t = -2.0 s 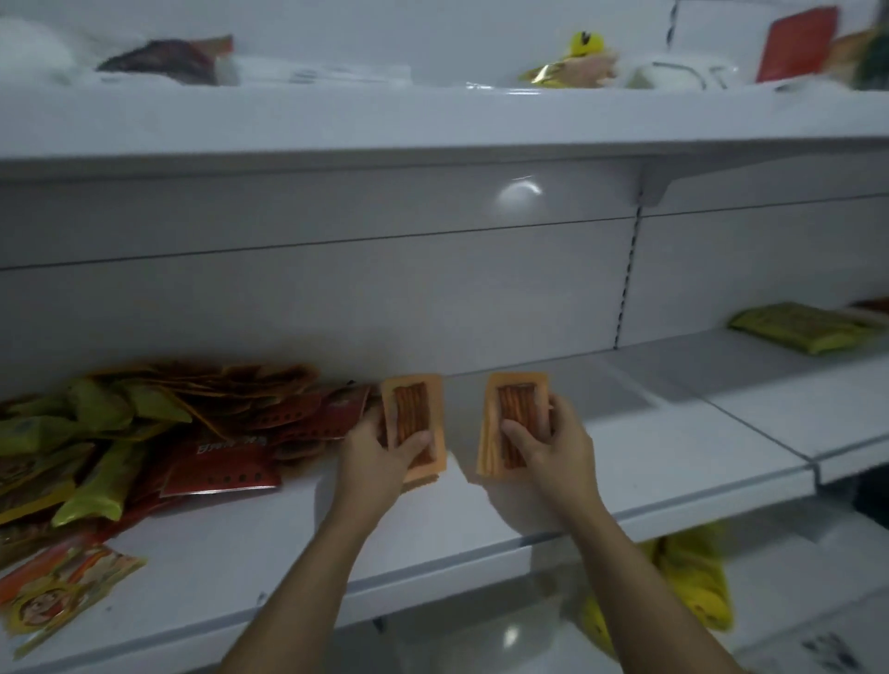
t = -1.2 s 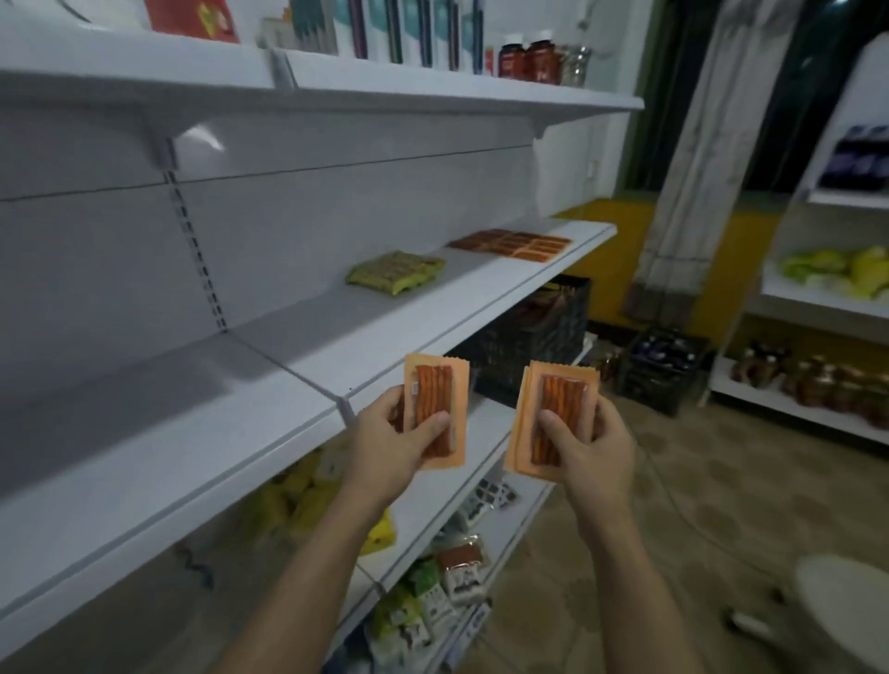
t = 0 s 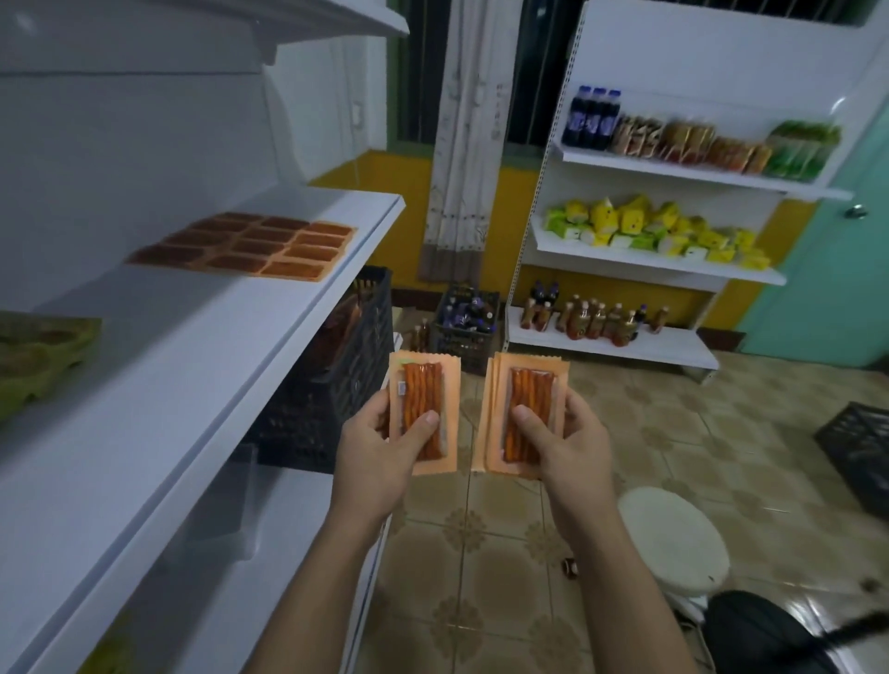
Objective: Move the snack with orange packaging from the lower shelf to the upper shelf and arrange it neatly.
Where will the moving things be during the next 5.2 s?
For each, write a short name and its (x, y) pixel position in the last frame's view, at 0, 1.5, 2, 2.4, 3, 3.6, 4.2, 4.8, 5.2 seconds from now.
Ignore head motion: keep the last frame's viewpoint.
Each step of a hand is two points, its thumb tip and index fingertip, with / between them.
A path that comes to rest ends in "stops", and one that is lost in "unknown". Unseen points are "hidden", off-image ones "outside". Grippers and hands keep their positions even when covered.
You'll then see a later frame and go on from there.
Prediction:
stack of orange snack packets: (425, 411) (329, 202) (270, 187) (259, 184) (253, 202) (247, 213) (186, 232) (198, 244) (191, 234)
second stack of orange snack packets: (524, 416) (359, 195) (280, 181) hidden hidden hidden hidden hidden hidden
orange snack stick packet: hidden hidden hidden (254, 164) (236, 211) stops
orange snack stick packet: hidden hidden hidden hidden hidden hidden (221, 214) (239, 253) (243, 255)
left hand: (431, 413)/(429, 391) (334, 198)/(328, 188) (288, 182)/(273, 175) (272, 186)/(252, 177) (265, 205)/(249, 201) (262, 210)/(235, 212) (195, 227)/(190, 220) (216, 230)/(204, 242) (196, 221)/(201, 219)
right hand: (516, 408)/(522, 389) (356, 192)/(351, 184) (273, 178)/(270, 184) (247, 158)/(255, 168) (235, 207)/(236, 210) (239, 154)/(233, 159) (228, 212)/(220, 196) (235, 243)/(230, 238) (222, 219)/(211, 206)

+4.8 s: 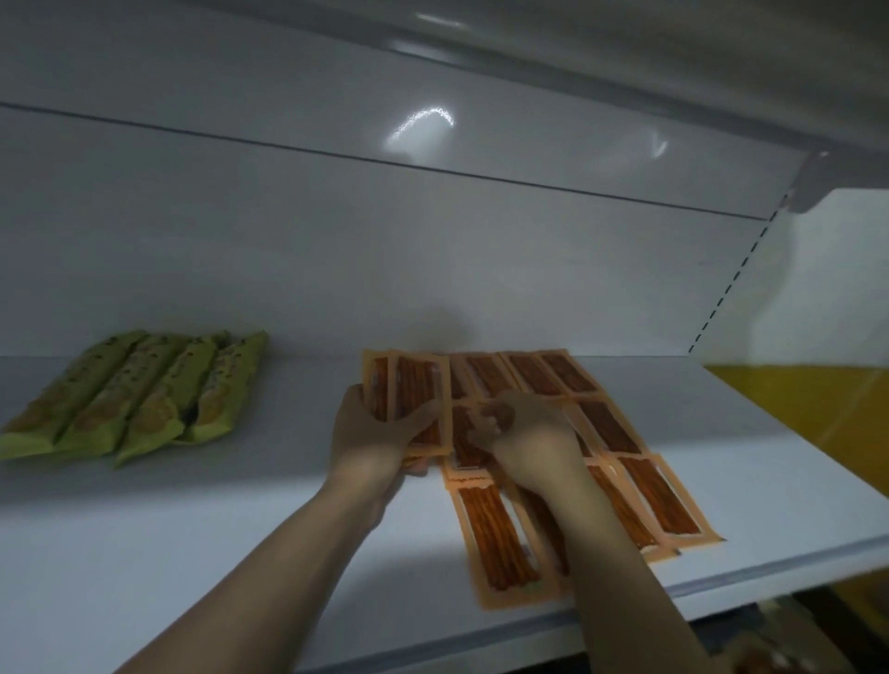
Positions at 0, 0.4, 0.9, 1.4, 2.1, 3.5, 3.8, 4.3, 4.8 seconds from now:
stack of orange snack packets: (408, 403) (408, 388) (426, 391) (441, 389) (500, 396) (590, 409) (603, 423) (615, 447) (594, 456)
orange snack stick packet: hidden (447, 375) (514, 422) stops
orange snack stick packet: hidden hidden hidden (474, 383) (571, 416) hidden hidden hidden (561, 422)
orange snack stick packet: hidden hidden hidden hidden hidden (638, 419) (605, 423) stops
left hand: (442, 402)/(427, 403) (425, 378)/(444, 375) (441, 402)/(426, 384) (485, 405)/(456, 383) (524, 407)/(502, 381) (609, 399)/(592, 389) (623, 416)/(599, 399) (631, 440)/(601, 404) (612, 448)/(574, 414)
right hand: (470, 424)/(477, 411) (461, 393)/(462, 370) (533, 427)/(531, 417) (531, 382)/(530, 372) (571, 412)/(579, 392) (645, 404)/(646, 377) (616, 402)/(602, 407) (619, 412)/(605, 412) (614, 406)/(610, 411)

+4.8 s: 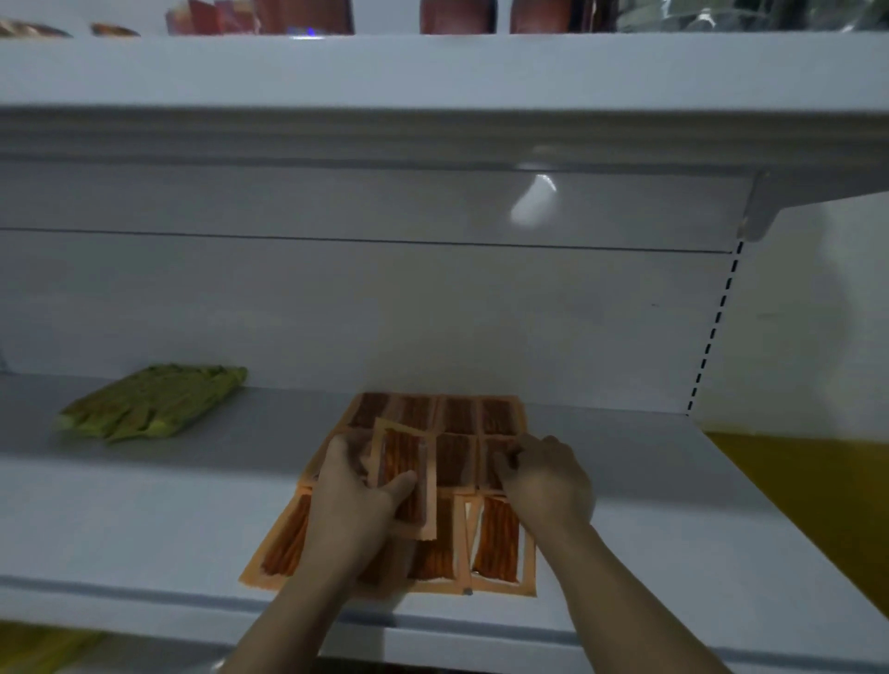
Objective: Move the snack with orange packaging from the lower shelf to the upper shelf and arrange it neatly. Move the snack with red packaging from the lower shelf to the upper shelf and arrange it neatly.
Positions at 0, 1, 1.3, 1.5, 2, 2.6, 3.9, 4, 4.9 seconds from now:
stack of orange snack packets: (403, 477) (303, 520) (293, 527) (284, 530) (291, 533) (291, 533) hidden hidden hidden
left hand: (414, 469)/(382, 433) (269, 525)/(284, 489) (273, 565)/(296, 506) (273, 581)/(300, 504) (279, 575)/(307, 519) (61, 578)/(100, 496) outside outside outside
right hand: (503, 447)/(516, 456) (293, 499)/(303, 468) (295, 510)/(307, 489) (307, 501)/(319, 471) (341, 532)/(356, 505) (142, 543)/(194, 453) outside outside outside

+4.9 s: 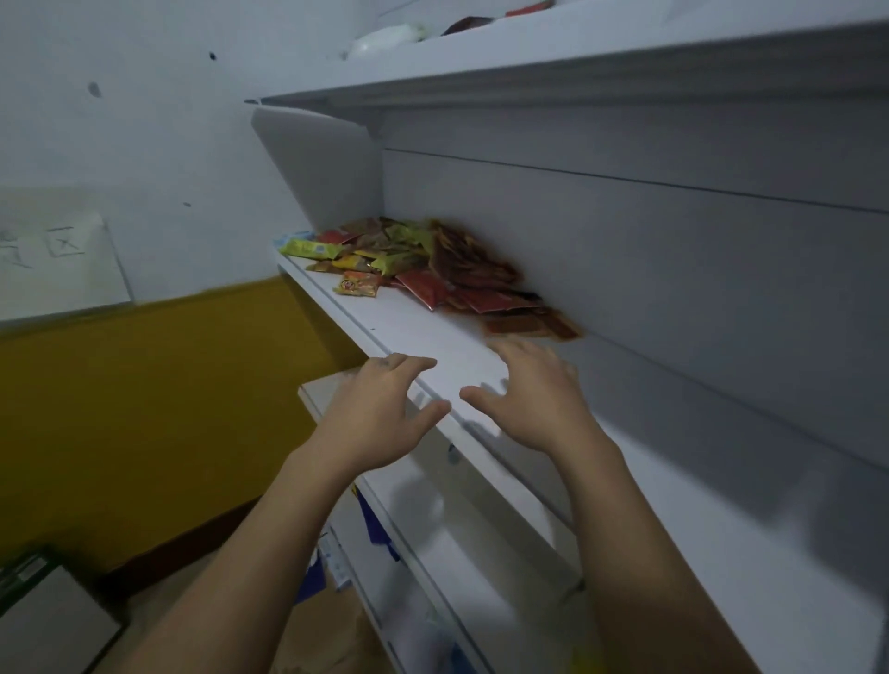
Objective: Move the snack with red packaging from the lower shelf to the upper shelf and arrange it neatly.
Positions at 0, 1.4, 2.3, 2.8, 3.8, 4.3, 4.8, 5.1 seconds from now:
red snack pouch: (424, 288) (419, 275) (418, 317) (431, 312) outside hidden hidden hidden
red snack pouch: (489, 300) (471, 279) (479, 342) (484, 339) hidden hidden hidden hidden
left hand: (452, 394)/(438, 350) (412, 306)/(432, 289) (433, 324)/(432, 299) (448, 332)/(456, 303) outside unknown
right hand: (461, 382)/(486, 330) (485, 302)/(484, 293) (485, 336)/(528, 345) (494, 342)/(524, 320) unknown

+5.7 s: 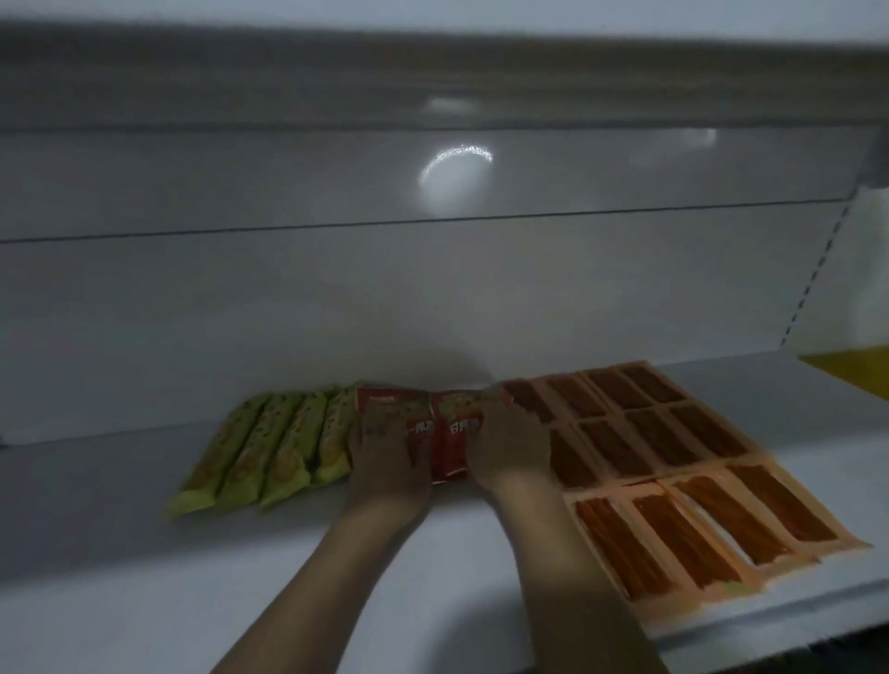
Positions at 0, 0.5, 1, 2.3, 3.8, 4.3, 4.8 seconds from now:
red snack pouch: (396, 432) (403, 434) (398, 437) (391, 442) (373, 443) (377, 449) (314, 490)
red snack pouch: (467, 432) (481, 430) (480, 431) (462, 434) (459, 435) (465, 440) (416, 489)
bunch of green snack packets: (274, 445) (274, 445) (274, 445) (273, 435) (231, 450) stops
left hand: (422, 439)/(409, 417) (419, 452)/(414, 442) (398, 475)/(409, 412) (277, 457)/(241, 429) (381, 459)/(382, 425) (385, 462)/(377, 427) outside
right hand: (475, 423)/(495, 404) (459, 445)/(455, 406) (456, 455)/(458, 407) (276, 442)/(292, 457) (458, 444)/(451, 427) (436, 414)/(444, 395) outside/(34, 415)

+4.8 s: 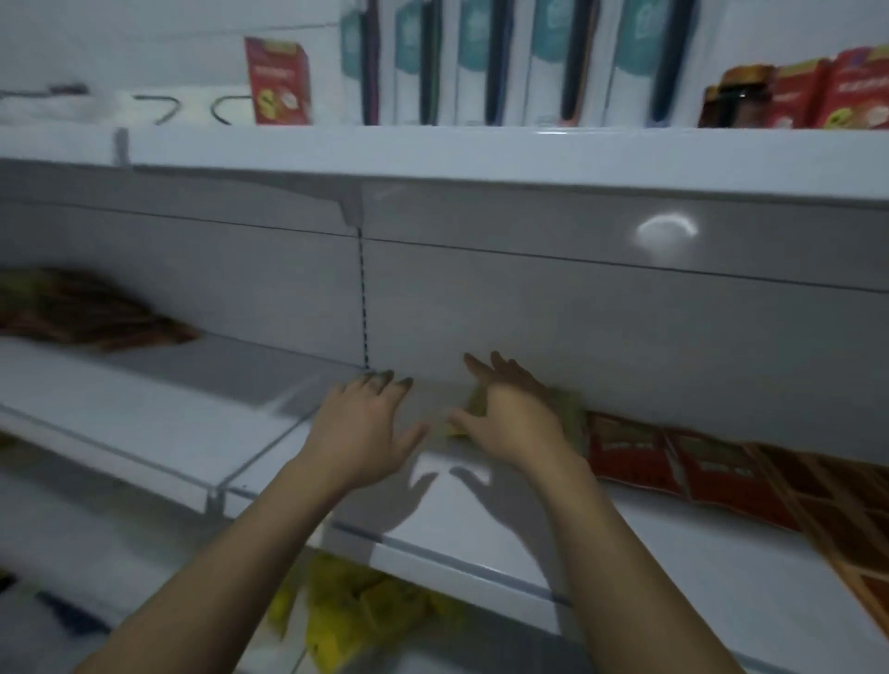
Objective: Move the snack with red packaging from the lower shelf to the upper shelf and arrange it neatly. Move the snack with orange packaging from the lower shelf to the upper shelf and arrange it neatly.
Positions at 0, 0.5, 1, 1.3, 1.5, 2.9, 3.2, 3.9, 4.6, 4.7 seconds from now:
left hand: (430, 416)/(410, 368) outside outside outside outside outside outside outside outside outside
right hand: (444, 408)/(466, 347) (5, 481)/(75, 381) outside outside outside outside outside outside outside outside

